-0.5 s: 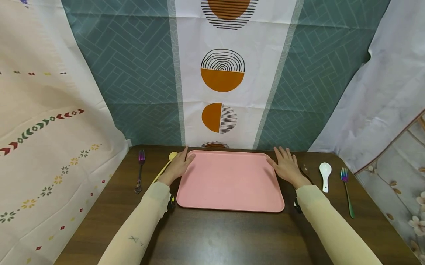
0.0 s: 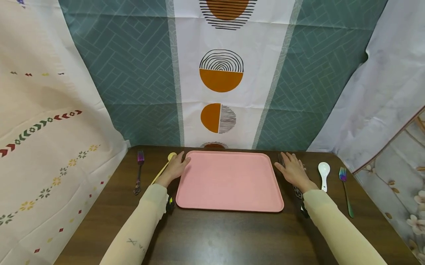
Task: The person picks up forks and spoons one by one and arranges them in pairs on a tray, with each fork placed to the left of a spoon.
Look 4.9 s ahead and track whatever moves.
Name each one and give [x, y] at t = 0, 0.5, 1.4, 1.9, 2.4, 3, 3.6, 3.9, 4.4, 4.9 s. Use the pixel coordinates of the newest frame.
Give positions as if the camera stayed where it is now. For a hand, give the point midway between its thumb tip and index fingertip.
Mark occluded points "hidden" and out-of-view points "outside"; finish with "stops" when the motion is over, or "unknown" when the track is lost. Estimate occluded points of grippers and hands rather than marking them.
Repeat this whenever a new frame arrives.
ornate silver fork: [289, 176] [289, 176] [289, 176] [289, 176] [288, 176] [288, 176] [286, 174] [282, 172] [268, 165] [258, 164]
left hand: [184, 155] [182, 160] [183, 163] stops
right hand: [277, 158] [281, 162] [284, 168] [286, 171] [285, 171] [286, 170] [286, 168] [279, 165] [264, 159] [253, 157]

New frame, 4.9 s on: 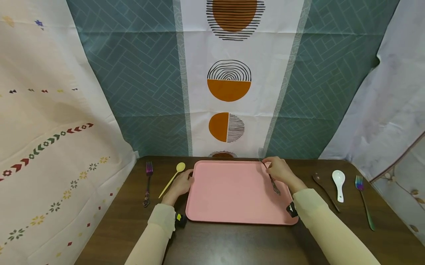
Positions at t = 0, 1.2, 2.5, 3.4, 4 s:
ornate silver fork: [268, 173] [249, 173] [234, 177] [227, 180] [220, 181]
right hand: [263, 166] [243, 166] [228, 172] [222, 175] [214, 175]

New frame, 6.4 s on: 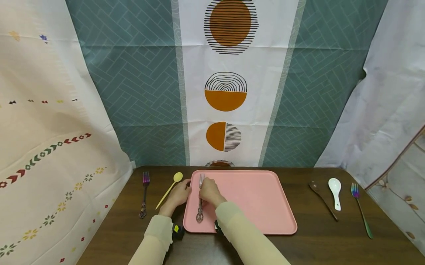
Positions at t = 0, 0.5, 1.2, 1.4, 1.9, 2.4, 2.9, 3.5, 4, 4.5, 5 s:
right hand: [200, 194] [199, 194] [198, 192] [199, 191] [211, 183] [222, 179] [238, 174] [254, 171] [264, 170] [274, 170] [284, 170]

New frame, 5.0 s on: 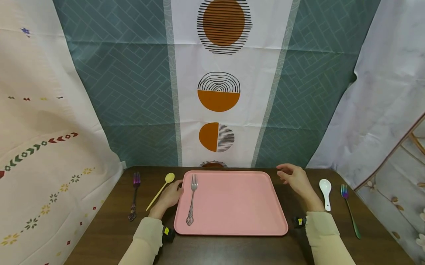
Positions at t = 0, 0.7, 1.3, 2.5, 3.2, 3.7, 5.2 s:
right hand: [276, 171] [303, 176] [311, 184] [309, 194] [311, 195] [312, 195] [301, 189]

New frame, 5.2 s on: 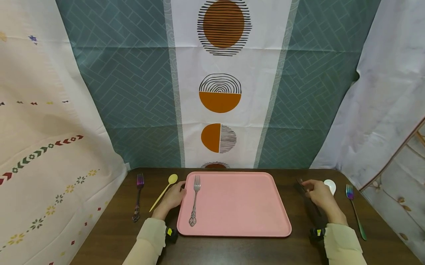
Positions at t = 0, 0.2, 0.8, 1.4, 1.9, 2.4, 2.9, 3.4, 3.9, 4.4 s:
dark brown wooden spoon: [311, 198] [308, 197] [304, 196] [298, 196] [291, 193] [282, 191] [274, 189] [261, 189] [251, 190] [241, 194]
right hand: [304, 189] [300, 189] [295, 188] [288, 189] [281, 187] [273, 188] [267, 186] [254, 185] [245, 187] [235, 190]

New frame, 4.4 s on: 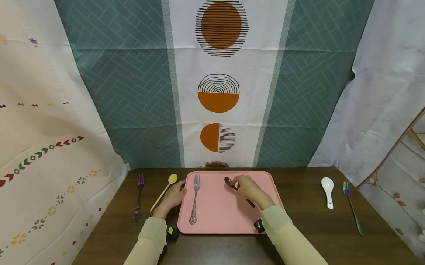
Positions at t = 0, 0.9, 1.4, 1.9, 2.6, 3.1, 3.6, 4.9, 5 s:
dark brown wooden spoon: [240, 192] [228, 193] [221, 195] [216, 195] [210, 200] [206, 202] stops
right hand: [234, 189] [221, 189] [214, 191] [210, 191] [206, 197] [203, 196] [203, 197] [210, 188] [213, 186]

